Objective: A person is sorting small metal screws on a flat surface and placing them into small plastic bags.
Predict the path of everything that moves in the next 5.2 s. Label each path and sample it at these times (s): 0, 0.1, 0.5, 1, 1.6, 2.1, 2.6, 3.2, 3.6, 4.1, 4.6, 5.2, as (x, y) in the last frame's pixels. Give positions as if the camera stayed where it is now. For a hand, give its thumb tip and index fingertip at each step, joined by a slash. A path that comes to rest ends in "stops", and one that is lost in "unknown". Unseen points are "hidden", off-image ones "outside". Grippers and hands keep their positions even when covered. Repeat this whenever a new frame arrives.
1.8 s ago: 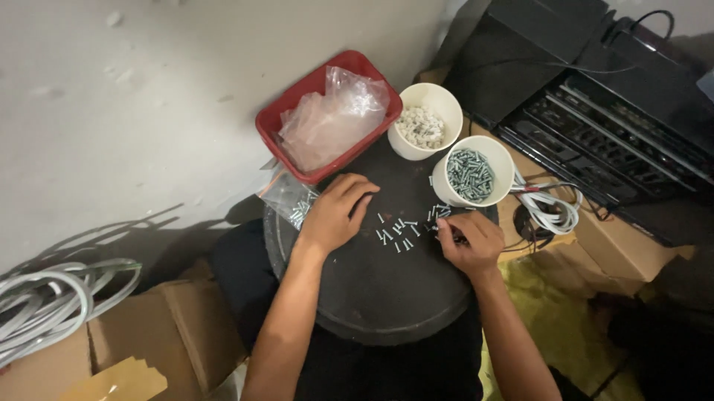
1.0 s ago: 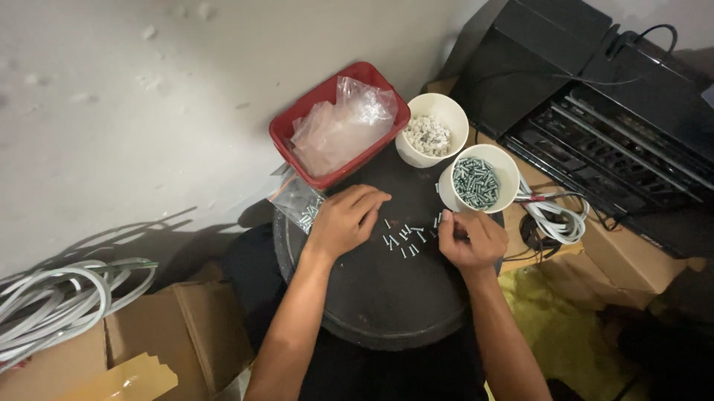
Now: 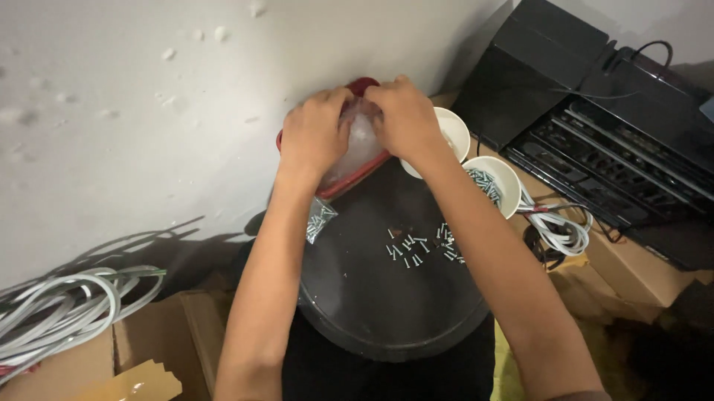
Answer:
small clear zip bag: (360, 123) (362, 120) (408, 151) (414, 222) (417, 235) (414, 232) (414, 232) (411, 229) (409, 225) (398, 209) (396, 215) (399, 223)
left hand: (346, 124)/(350, 103) (350, 118)/(348, 89) (398, 137)/(392, 123) (422, 208)/(420, 195) (433, 257)/(437, 196) (438, 264)/(438, 202) (440, 262)/(437, 210) (436, 253)/(431, 204) (433, 247)/(428, 195) (413, 221)/(408, 186) (411, 225)/(411, 194) (415, 239)/(413, 199)
right hand: (379, 117)/(370, 113) (385, 111)/(379, 110) (429, 134)/(437, 127) (424, 208)/(422, 198) (428, 230)/(424, 240) (422, 245)/(422, 245) (425, 247)/(428, 246) (429, 264)/(419, 231) (425, 256)/(412, 237) (426, 241)/(422, 225) (397, 234)/(401, 236) (430, 219)/(425, 218)

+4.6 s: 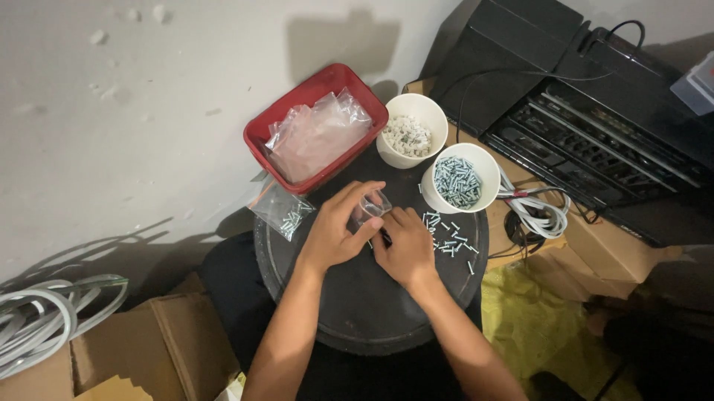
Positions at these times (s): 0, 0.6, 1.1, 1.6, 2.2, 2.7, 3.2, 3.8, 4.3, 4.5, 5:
small clear zip bag: (371, 208) (375, 216) (374, 217) (344, 202) (348, 203) (352, 202) (354, 200) (353, 201) (341, 205) (339, 206) (379, 225)
bunch of loose metal screws: (448, 236) (448, 236) (448, 236) (448, 236) (448, 236) (423, 229) (414, 222) stops
small metal screw: hidden hidden hidden hidden hidden hidden hidden hidden (386, 247) (391, 245) (381, 274)
left hand: (387, 218)/(385, 186) (392, 232)/(388, 191) (390, 235)/(388, 191) (332, 207)/(359, 170) (342, 209)/(362, 174) (348, 208)/(366, 174) (351, 207)/(368, 174) (354, 208)/(368, 174) (327, 203)/(364, 176) (319, 195)/(368, 178) (399, 251)/(396, 204)
right hand: (375, 227)/(380, 229) (408, 210)/(403, 210) (409, 219)/(409, 218) (399, 258)/(402, 247) (419, 255)/(425, 246) (396, 263)/(438, 227) (388, 257)/(418, 220) (384, 255)/(409, 219) (393, 253)/(396, 250) (399, 250)/(399, 247) (420, 219)/(416, 218)

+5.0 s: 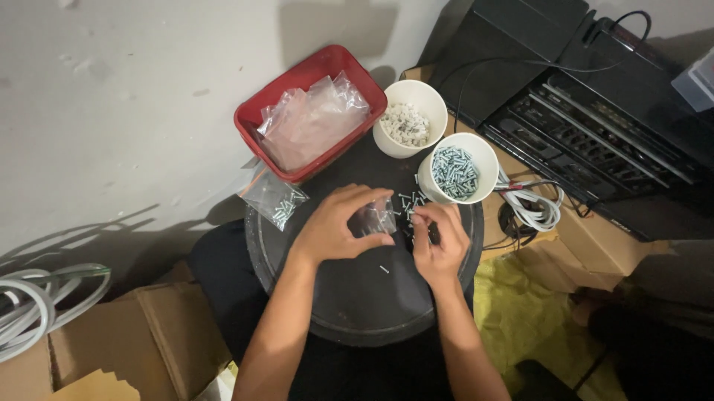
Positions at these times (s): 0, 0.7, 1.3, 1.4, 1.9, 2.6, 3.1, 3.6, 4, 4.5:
small clear zip bag: (376, 216) (366, 205) (329, 197) (329, 197) (330, 196) (382, 229) (368, 212) (337, 200) (354, 195) (361, 207)
left hand: (396, 243)/(394, 195) (374, 217)/(384, 178) (296, 175)/(361, 162) (300, 176)/(362, 162) (305, 177)/(363, 162) (398, 259)/(400, 212) (370, 227)/(385, 182) (319, 190)/(357, 162) (348, 194)/(366, 167) (373, 213)/(379, 178)
right hand: (417, 210)/(414, 209) (424, 221)/(423, 220) (381, 245)/(388, 243) (379, 244)/(387, 239) (391, 238)/(393, 237) (408, 230)/(407, 233) (387, 253)/(395, 253) (374, 257)/(383, 260) (375, 250)/(384, 249) (382, 246)/(385, 245)

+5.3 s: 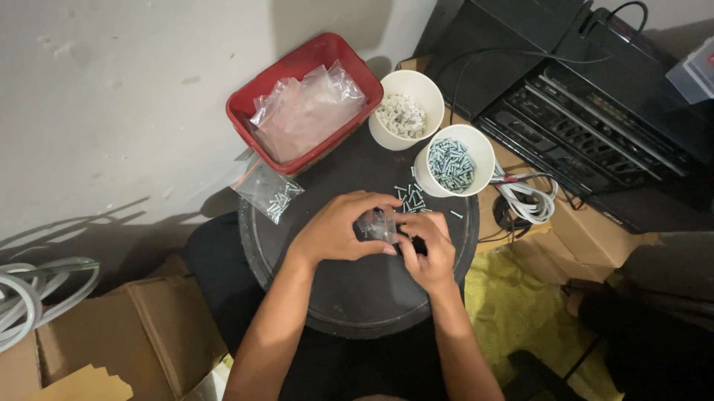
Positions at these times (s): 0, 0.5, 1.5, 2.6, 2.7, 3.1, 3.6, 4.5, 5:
small clear zip bag: (377, 225) (366, 209) (370, 202) (379, 211) (377, 208) (357, 196) (362, 191) (383, 217) (382, 218)
small metal screw: hidden hidden hidden hidden hidden (385, 218) (387, 217) (414, 220) (411, 218)
left hand: (397, 251)/(401, 201) (362, 225)/(374, 171) (383, 229)/(379, 169) (395, 235)/(399, 185) (394, 231)/(396, 182) (341, 209)/(359, 153) (349, 202)/(361, 151) (404, 246)/(403, 186) (403, 243)/(403, 185)
right hand: (395, 231)/(401, 227) (398, 220)/(395, 213) (398, 214)/(393, 210) (418, 219)/(406, 221) (413, 219)/(404, 218) (390, 225)/(389, 217) (397, 221)/(394, 220) (421, 218)/(420, 217) (416, 220)/(418, 214)

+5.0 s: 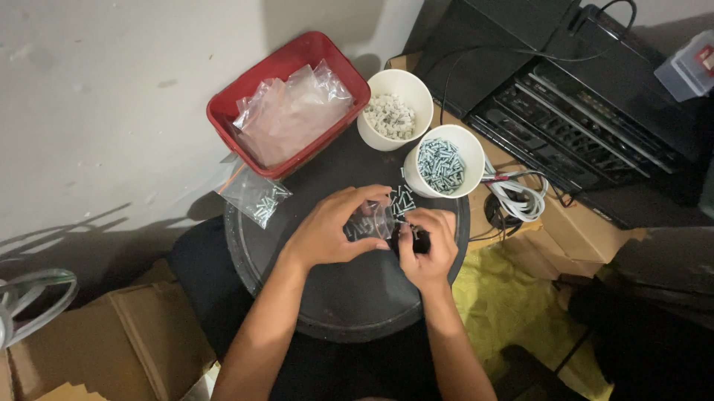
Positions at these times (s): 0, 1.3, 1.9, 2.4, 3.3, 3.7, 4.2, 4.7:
small clear zip bag: (370, 222) (358, 204) (369, 214) stops
small metal screw: (399, 222) (394, 220) (401, 219) (400, 213) (393, 205) stops
left hand: (392, 247)/(391, 188) (377, 225)/(367, 171) (387, 240)/(380, 175) (390, 241)/(384, 177) (389, 237)/(381, 176) (389, 239)/(385, 180) stops
right hand: (405, 223)/(407, 217) (398, 220)/(396, 222) (408, 222)/(408, 221) (405, 213)/(403, 213) (400, 205)/(398, 204) (399, 213)/(400, 210) (405, 211)/(404, 212) (405, 211)/(400, 209)

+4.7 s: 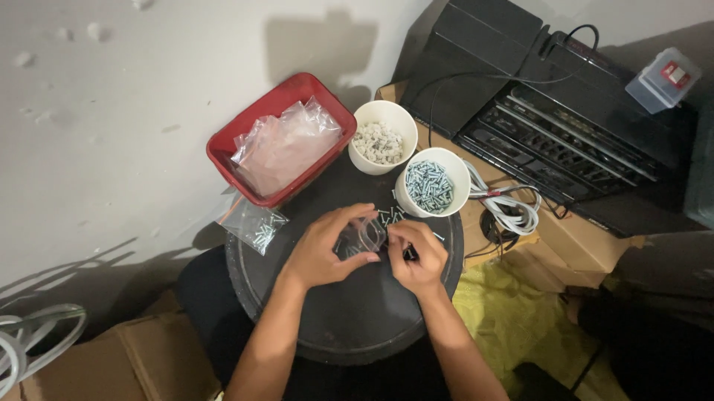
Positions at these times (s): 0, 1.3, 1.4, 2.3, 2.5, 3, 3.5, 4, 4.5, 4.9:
small clear zip bag: (364, 236) (350, 219) (351, 220) (360, 239) (360, 240) (360, 239) (351, 227) stops
left hand: (381, 259)/(374, 206) (363, 233)/(345, 191) (365, 236)/(348, 192) (378, 260)/(371, 208) (379, 261)/(373, 209) (378, 260)/(371, 207) (361, 244)/(347, 192) (365, 245)/(351, 195) stops
right hand: (393, 230)/(388, 229) (361, 247)/(360, 242) (362, 248)/(363, 243) (389, 231)/(392, 233) (389, 230)/(391, 231) (387, 237)/(385, 226) (359, 246)/(359, 243) (359, 248)/(358, 249) (354, 261)/(356, 257) (358, 254)/(359, 254)

